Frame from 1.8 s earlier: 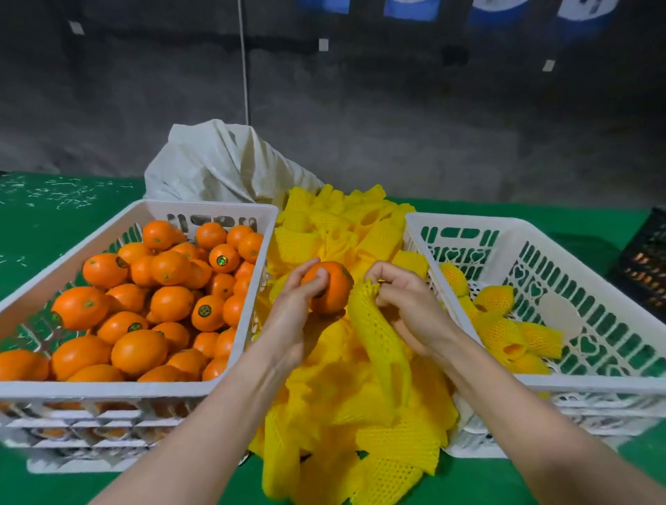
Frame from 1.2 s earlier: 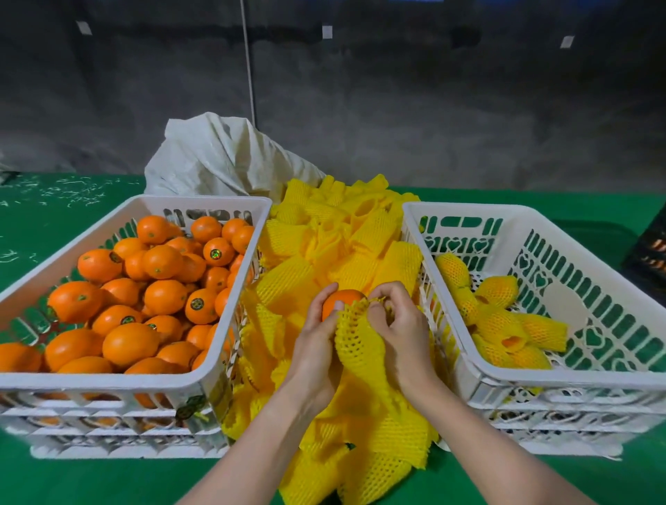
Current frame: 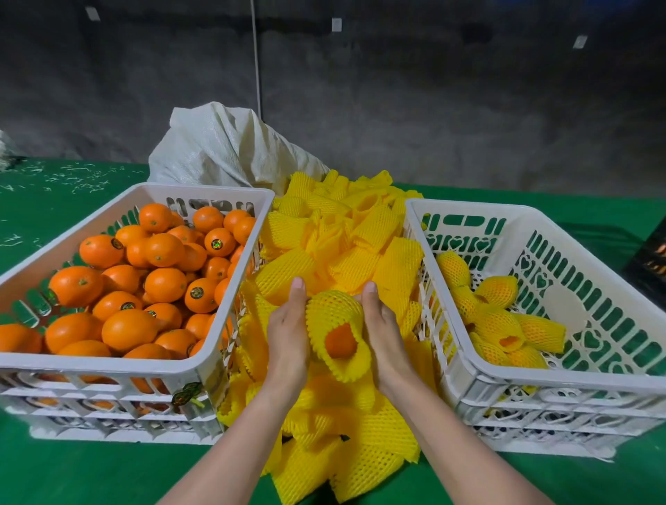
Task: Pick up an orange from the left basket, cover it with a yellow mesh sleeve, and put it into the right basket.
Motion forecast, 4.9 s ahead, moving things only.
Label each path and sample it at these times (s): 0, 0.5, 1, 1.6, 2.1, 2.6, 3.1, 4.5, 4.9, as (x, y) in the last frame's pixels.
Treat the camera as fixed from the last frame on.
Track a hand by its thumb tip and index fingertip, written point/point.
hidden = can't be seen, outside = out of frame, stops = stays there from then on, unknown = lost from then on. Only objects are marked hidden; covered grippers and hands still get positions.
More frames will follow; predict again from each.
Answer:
orange: (335, 325) (335, 330) (338, 318) (337, 324) (409, 312) (517, 266) (492, 287) (495, 298) (495, 298)
yellow mesh sleeve: (338, 332) (337, 331) (338, 317) (337, 321) (406, 307) (513, 261) (490, 284) (497, 295) (497, 295)
left hand: (301, 278)/(325, 313) (303, 274)/(317, 302) (314, 278)/(353, 299) (340, 283)/(364, 311) (407, 264)/(394, 258) (499, 299)/(496, 292) (504, 319)/(492, 311) (354, 290)/(367, 277) (219, 283)/(235, 273)
right hand: (364, 283)/(342, 289) (343, 297)/(316, 305) (356, 285)/(356, 277) (361, 279)/(374, 312) (399, 291)/(390, 268) (512, 242)/(529, 233) (477, 270)/(512, 261) (395, 263)/(388, 257) (295, 353)/(293, 332)

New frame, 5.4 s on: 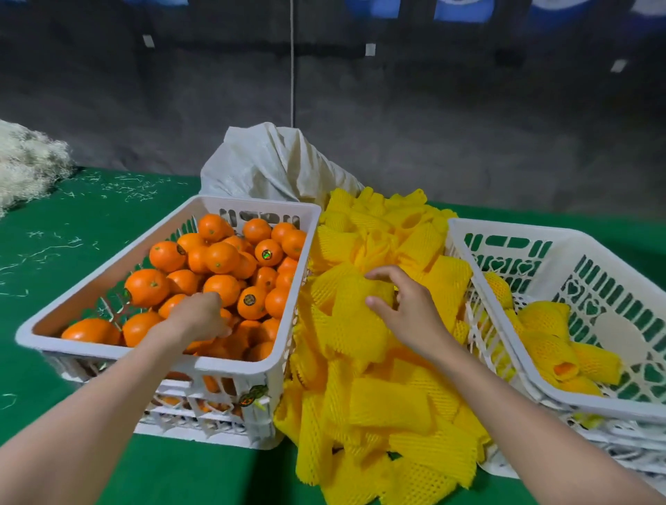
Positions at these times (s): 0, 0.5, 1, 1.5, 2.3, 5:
orange: (195, 329) (230, 300) (296, 259) (334, 273) (356, 283) (385, 313)
yellow mesh sleeve: (359, 318) (329, 319) (359, 316) (393, 309) (378, 335) (385, 309)
left hand: (226, 328)/(216, 307) (245, 305)/(240, 276) (305, 253)/(308, 234) (364, 293)/(328, 252) (354, 276)/(355, 258) (369, 273)/(387, 293)
right hand: (364, 298)/(363, 278) (335, 289)/(331, 275) (324, 262)/(318, 277) (382, 282)/(384, 278) (363, 286)/(360, 284) (401, 276)/(383, 274)

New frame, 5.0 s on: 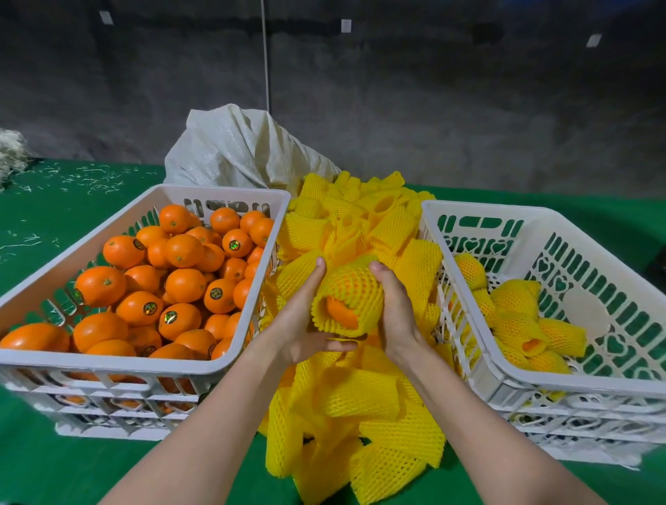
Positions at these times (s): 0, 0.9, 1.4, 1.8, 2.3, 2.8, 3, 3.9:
orange: (347, 302) (404, 287) (488, 261) (470, 273) stops
yellow mesh sleeve: (349, 298) (405, 285) (487, 256) (470, 270) stops
orange: (183, 251) (183, 251) (183, 251) (183, 251) (183, 251) (183, 251) (183, 251) (192, 216)
yellow mesh sleeve: (418, 268) (418, 268) (418, 268) (418, 268) (414, 265) (372, 234) (303, 263) (249, 291)
left hand: (330, 261)/(349, 281) (393, 250)/(373, 251) (480, 293)/(484, 294) (469, 296)/(479, 295) (470, 299)/(472, 301) (290, 238)/(296, 237) (216, 249)/(222, 243) (214, 220)/(187, 200)
right hand: (362, 263)/(346, 261) (383, 297)/(396, 262) (473, 248)/(495, 241) (453, 270)/(454, 245) (416, 259)/(421, 249) (396, 218)/(391, 207) (325, 240)/(307, 225) (280, 265)/(263, 258)

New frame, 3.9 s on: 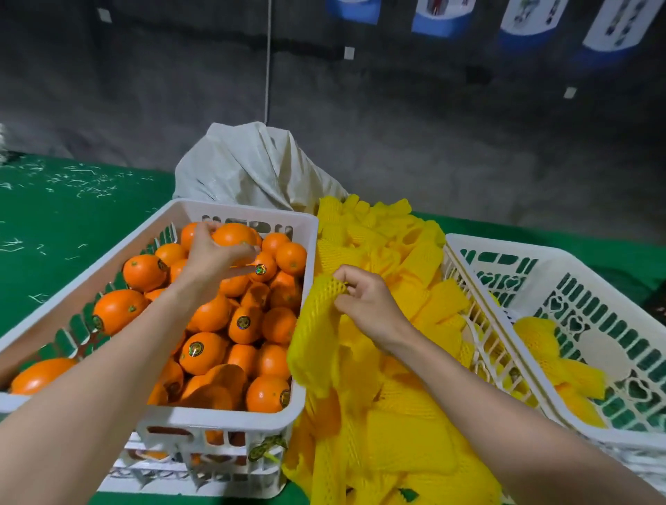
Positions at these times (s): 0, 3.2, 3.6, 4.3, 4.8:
orange: (234, 241) hidden (439, 350) (458, 338) (563, 291)
yellow mesh sleeve: (315, 333) hidden (447, 355) (464, 344) (566, 292)

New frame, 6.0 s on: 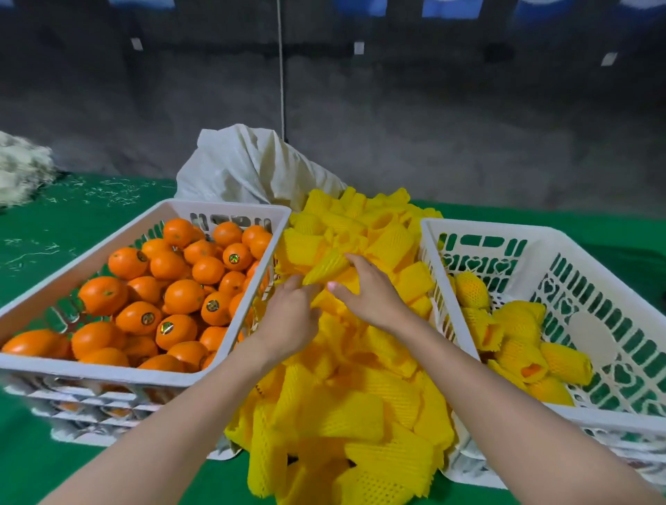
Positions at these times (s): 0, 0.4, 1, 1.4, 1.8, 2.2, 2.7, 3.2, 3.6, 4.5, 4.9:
orange: (188, 355) (184, 352) (177, 348) (198, 273) (283, 274) (331, 299) (347, 294) (341, 299) (341, 299) (355, 316) (355, 313)
yellow mesh sleeve: (325, 271) (294, 273) (261, 285) (287, 311) (315, 348) (334, 329) (356, 307) (349, 299) (350, 304) (358, 316) (355, 313)
left hand: (318, 306)/(318, 279) (228, 251)/(234, 251) (198, 354)/(206, 331) (213, 264)/(227, 238) (294, 250)/(318, 266) (336, 278)/(340, 277) (324, 260)/(341, 268) (309, 262)/(344, 272) (307, 247)/(323, 279) (325, 260)/(330, 299) (340, 273)/(375, 293)
right hand: (329, 283)/(343, 255) (299, 252)/(313, 262) (248, 252)/(253, 249) (274, 266)/(279, 268) (306, 296)/(301, 294) unknown

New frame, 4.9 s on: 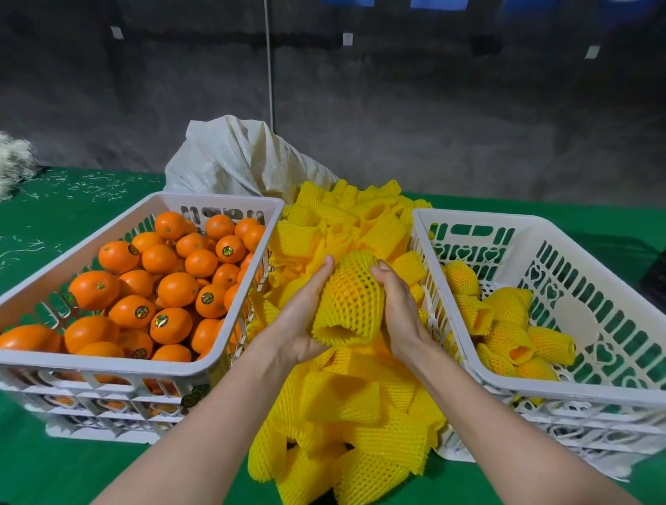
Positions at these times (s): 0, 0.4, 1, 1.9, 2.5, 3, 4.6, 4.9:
orange: (351, 299) (357, 311) (354, 298) (499, 266) (481, 274) (467, 280) hidden hidden
yellow mesh sleeve: (350, 300) (356, 313) (353, 302) (498, 265) (481, 273) (467, 278) hidden hidden
orange: (178, 289) (178, 289) (178, 289) (178, 289) (178, 289) (178, 289) (189, 278) (225, 243)
yellow mesh sleeve: hidden hidden hidden hidden hidden (367, 328) (217, 300) (220, 308)
left hand: (335, 260)/(369, 279) (351, 267)/(375, 283) (332, 267)/(335, 269) (489, 299)/(490, 292) (459, 290)/(467, 281) (306, 273)/(316, 263) (184, 285)/(182, 260) (221, 235)/(235, 217)
right hand: (369, 266)/(363, 257) (383, 255)/(381, 288) (335, 301)/(346, 261) (474, 262)/(491, 236) (452, 257)/(452, 241) (389, 341)/(360, 312) (236, 264)/(226, 257) (249, 268)/(228, 263)

